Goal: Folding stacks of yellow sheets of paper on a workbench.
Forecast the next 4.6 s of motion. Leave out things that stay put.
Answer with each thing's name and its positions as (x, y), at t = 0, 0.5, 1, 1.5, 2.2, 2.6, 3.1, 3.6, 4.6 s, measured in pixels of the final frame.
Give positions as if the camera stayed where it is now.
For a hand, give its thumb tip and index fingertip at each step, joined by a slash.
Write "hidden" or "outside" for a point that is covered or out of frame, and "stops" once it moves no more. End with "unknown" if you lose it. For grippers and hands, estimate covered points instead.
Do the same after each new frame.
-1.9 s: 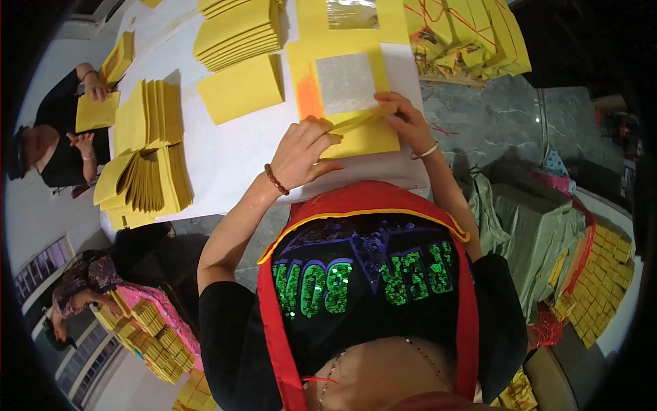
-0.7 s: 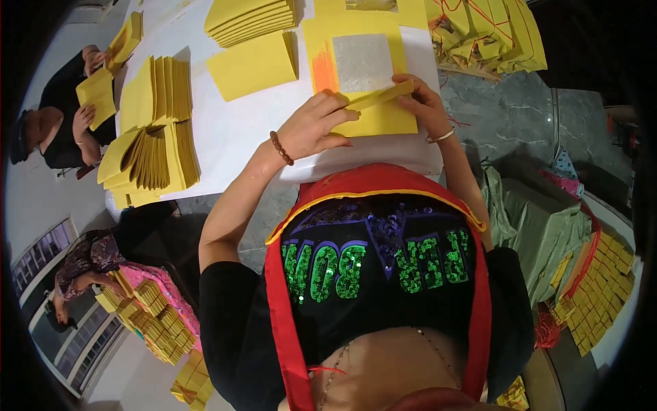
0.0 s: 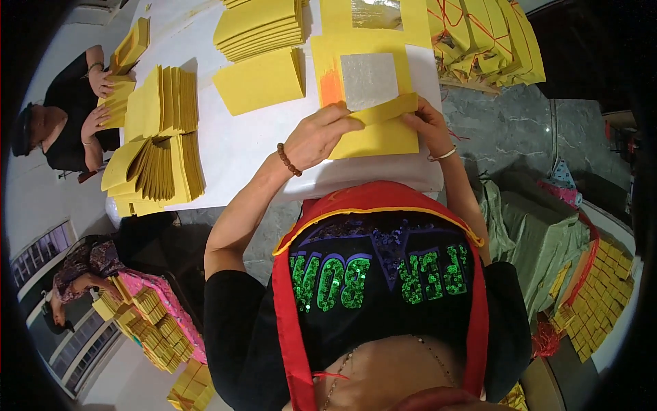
left hand: (349, 134)/(360, 120) (348, 154)/(361, 130) (338, 120)/(343, 115) (348, 159)/(362, 134) (342, 137)/(348, 127) (334, 126)/(346, 116) (339, 131)/(339, 121) (336, 127)/(336, 126) (338, 121)/(338, 125)
right hand: (405, 118)/(400, 102) (406, 114)/(400, 97) (406, 116)/(401, 102) (405, 116)/(401, 99) (412, 110)/(403, 96) (406, 113)/(401, 98) (407, 115)/(401, 97) (407, 121)/(403, 104) (424, 103)/(402, 96)

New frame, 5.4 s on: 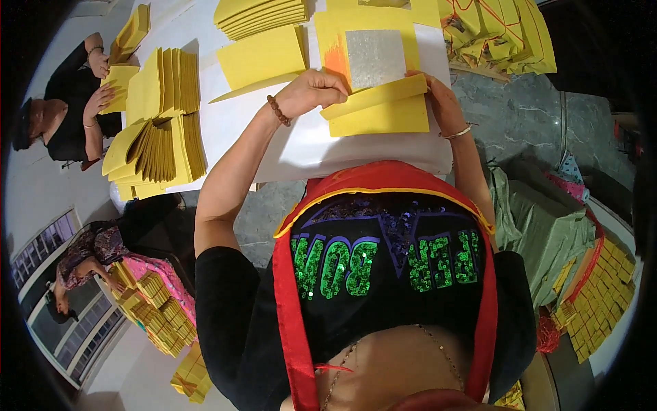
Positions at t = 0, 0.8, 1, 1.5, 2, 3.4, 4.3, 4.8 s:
left hand: (343, 97)/(343, 103) (344, 93)/(345, 97) (325, 98)/(332, 89) (270, 99)/(275, 84) (288, 80)/(287, 60) (303, 73)/(286, 44) (295, 57)/(297, 44) (326, 93)/(343, 65)
right hand: (433, 79)/(409, 74) (411, 96)/(405, 75) (413, 95)/(408, 77) (420, 96)/(417, 83) (420, 95)/(419, 86) (423, 106)/(420, 94) (419, 99)/(415, 89) (417, 92)/(413, 80)

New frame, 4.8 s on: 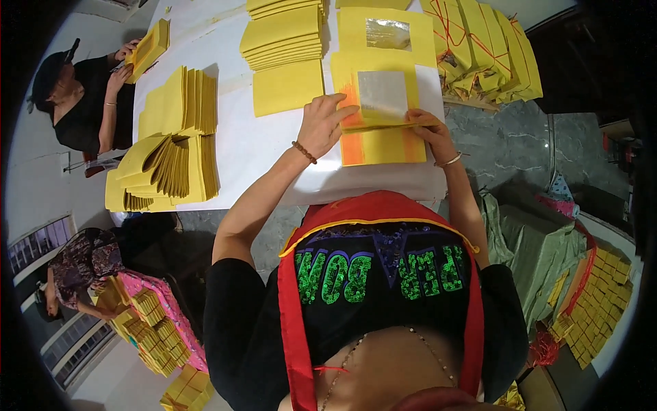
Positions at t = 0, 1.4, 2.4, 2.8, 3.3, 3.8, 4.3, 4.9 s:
yellow paper bundle with silver foil: (380, 98) (375, 121) (377, 119) (375, 120) (376, 119) (344, 75) (287, 86) (288, 88)
left hand: (338, 127)/(354, 103) (343, 134)/(330, 109) (387, 133)/(391, 107) (384, 142)/(385, 113) (373, 151)/(387, 123) (329, 95)/(339, 69) (290, 99)/(300, 78) (303, 114)/(301, 86)
right hand: (416, 127)/(413, 117) (407, 134)/(406, 121) (406, 126)/(405, 116) (383, 133)/(388, 100) (382, 138)/(390, 102) (434, 111)/(434, 94) (434, 123)/(433, 113) (427, 127)/(424, 119)

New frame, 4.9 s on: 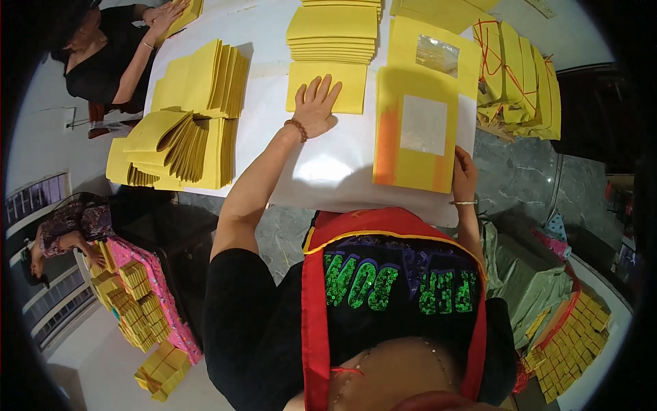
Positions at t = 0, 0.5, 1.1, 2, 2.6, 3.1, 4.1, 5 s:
yellow paper bundle with silver foil: (418, 127) (418, 127) (418, 127) (420, 129) (420, 126) (419, 125) (422, 145) (415, 137)
left hand: (334, 115)/(337, 87) (344, 109)/(339, 83) (375, 122)/(369, 105) (389, 182)/(397, 166) (389, 158)/(387, 156) (389, 153)/(386, 153) (374, 159)/(402, 154) (388, 130)/(376, 139)
right hand: (454, 155)/(452, 146) (458, 153)/(459, 143) (452, 151)/(458, 130) (442, 163)/(439, 154) (460, 153)/(440, 154) (460, 153)/(442, 146) (449, 168)/(447, 154) (441, 153)/(444, 139)

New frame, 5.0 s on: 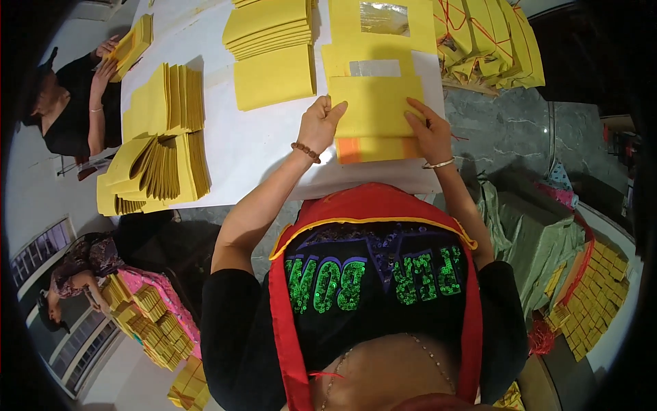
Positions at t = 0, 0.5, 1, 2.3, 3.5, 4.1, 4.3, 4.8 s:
yellow paper bundle with silver foil: (376, 106) (376, 106) (373, 109) (312, 71) (272, 77) stops
left hand: (344, 106)/(336, 118) (344, 107)/(338, 92) (391, 137)/(394, 107) (300, 87)/(308, 60) (299, 97)/(287, 73) (296, 94)/(288, 71) (303, 94)/(296, 73) (355, 163)/(358, 139)
right hand: (407, 116)/(408, 101) (406, 115)/(407, 101) (403, 116)/(411, 97) (448, 99)/(444, 88) (427, 116)/(423, 107) (424, 110)/(424, 96) (416, 115)/(418, 100) (414, 115)/(413, 104)

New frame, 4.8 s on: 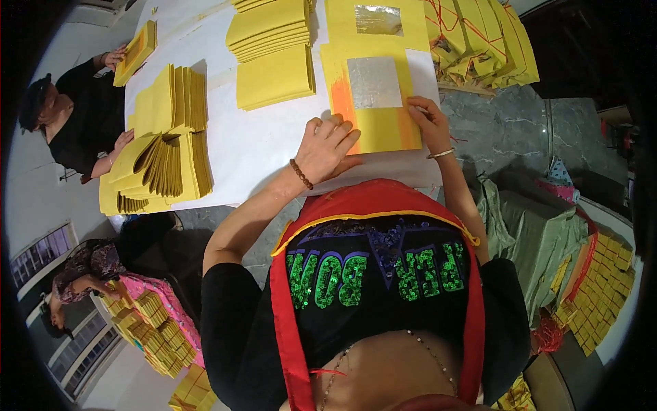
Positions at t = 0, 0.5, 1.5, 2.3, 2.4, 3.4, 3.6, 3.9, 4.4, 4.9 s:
yellow paper bundle with silver foil: (371, 90) (371, 90) (370, 85) (370, 83) (371, 81) (377, 107) (376, 103) (372, 101) stops
left hand: (355, 157)/(358, 133) (351, 155)/(355, 134) (345, 121)/(344, 125) (345, 111)/(346, 117) (349, 118)/(348, 118) (344, 136)/(346, 129) (342, 117)/(341, 120) (338, 109)/(337, 115) (338, 107)/(335, 117) (379, 114)/(373, 90)
right hand: (411, 110)/(410, 100) (405, 108)/(400, 101) (427, 94)/(403, 99) (411, 104)/(405, 97) (407, 108)/(403, 99) (405, 139)/(401, 127) (402, 120)/(402, 103) (400, 112)/(402, 93) stops

